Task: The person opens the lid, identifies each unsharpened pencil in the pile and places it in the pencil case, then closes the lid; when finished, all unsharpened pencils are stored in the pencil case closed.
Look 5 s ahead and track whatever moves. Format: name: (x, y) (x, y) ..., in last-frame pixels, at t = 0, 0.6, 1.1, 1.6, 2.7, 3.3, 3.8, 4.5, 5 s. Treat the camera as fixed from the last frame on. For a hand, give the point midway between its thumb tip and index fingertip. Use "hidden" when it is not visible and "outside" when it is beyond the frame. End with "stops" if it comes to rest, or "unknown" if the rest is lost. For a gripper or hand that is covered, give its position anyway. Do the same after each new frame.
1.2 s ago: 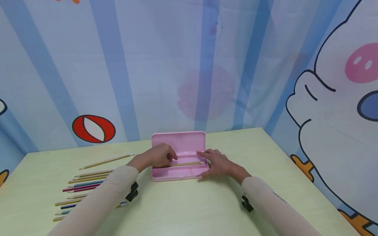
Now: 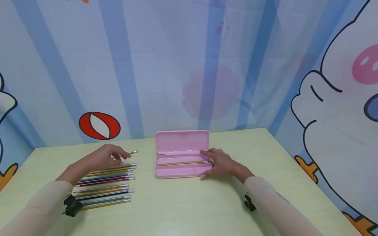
yellow pencil: (108, 174) (108, 174) (108, 174) (107, 173) (106, 174) (109, 173) (109, 170) (117, 165) (133, 164)
left hand: (133, 158) (118, 165) (117, 169) (116, 170) (117, 169) (118, 169) (120, 166) (128, 162) (141, 161)

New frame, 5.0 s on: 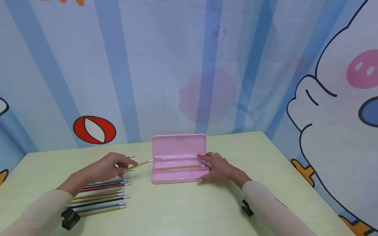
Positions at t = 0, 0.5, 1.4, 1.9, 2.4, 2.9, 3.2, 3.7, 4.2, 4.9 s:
yellow pencil: (129, 168) (144, 165) (173, 164) (177, 164) (179, 166) stops
left hand: (137, 165) (153, 161) (179, 160) (184, 159) (187, 158) (188, 158) (187, 156) (176, 152) (157, 156) (135, 163)

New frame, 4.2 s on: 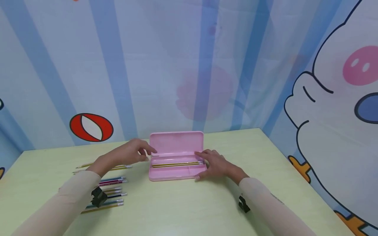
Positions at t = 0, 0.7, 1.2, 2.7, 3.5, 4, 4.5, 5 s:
teal pencil: (95, 182) (95, 182) (95, 182) (99, 176) (102, 173) stops
left hand: (155, 153) (133, 160) (119, 172) (110, 178) (113, 176) stops

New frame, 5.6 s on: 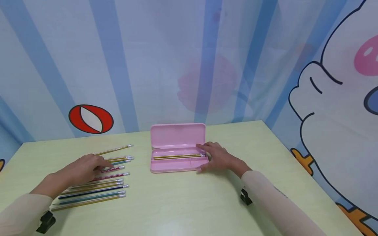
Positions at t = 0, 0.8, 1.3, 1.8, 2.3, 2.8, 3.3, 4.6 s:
red pencil: (97, 172) (98, 173) (100, 167) (112, 163) (132, 162) (151, 157) (162, 154) (178, 152)
left hand: (114, 167) (115, 168) (115, 163) (128, 159) (147, 156) (163, 153) (172, 149) (186, 148)

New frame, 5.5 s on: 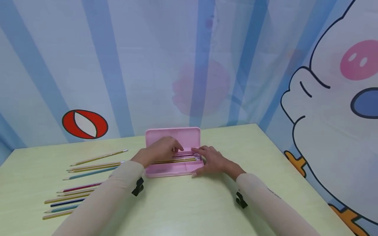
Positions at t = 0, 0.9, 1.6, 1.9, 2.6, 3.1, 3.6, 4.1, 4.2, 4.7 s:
left hand: (180, 149) (145, 152) (119, 166) (112, 176) (107, 185) (106, 187) stops

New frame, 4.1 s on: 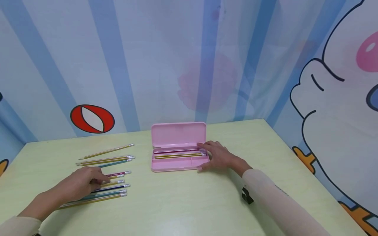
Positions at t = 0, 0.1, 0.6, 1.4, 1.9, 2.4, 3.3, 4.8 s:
yellow pencil: (94, 187) (94, 185) (94, 185) (94, 184) (94, 185) (96, 185) (117, 176) (168, 154)
left hand: (113, 181) (112, 181) (112, 181) (112, 179) (114, 179) (117, 177) (138, 165) (181, 149)

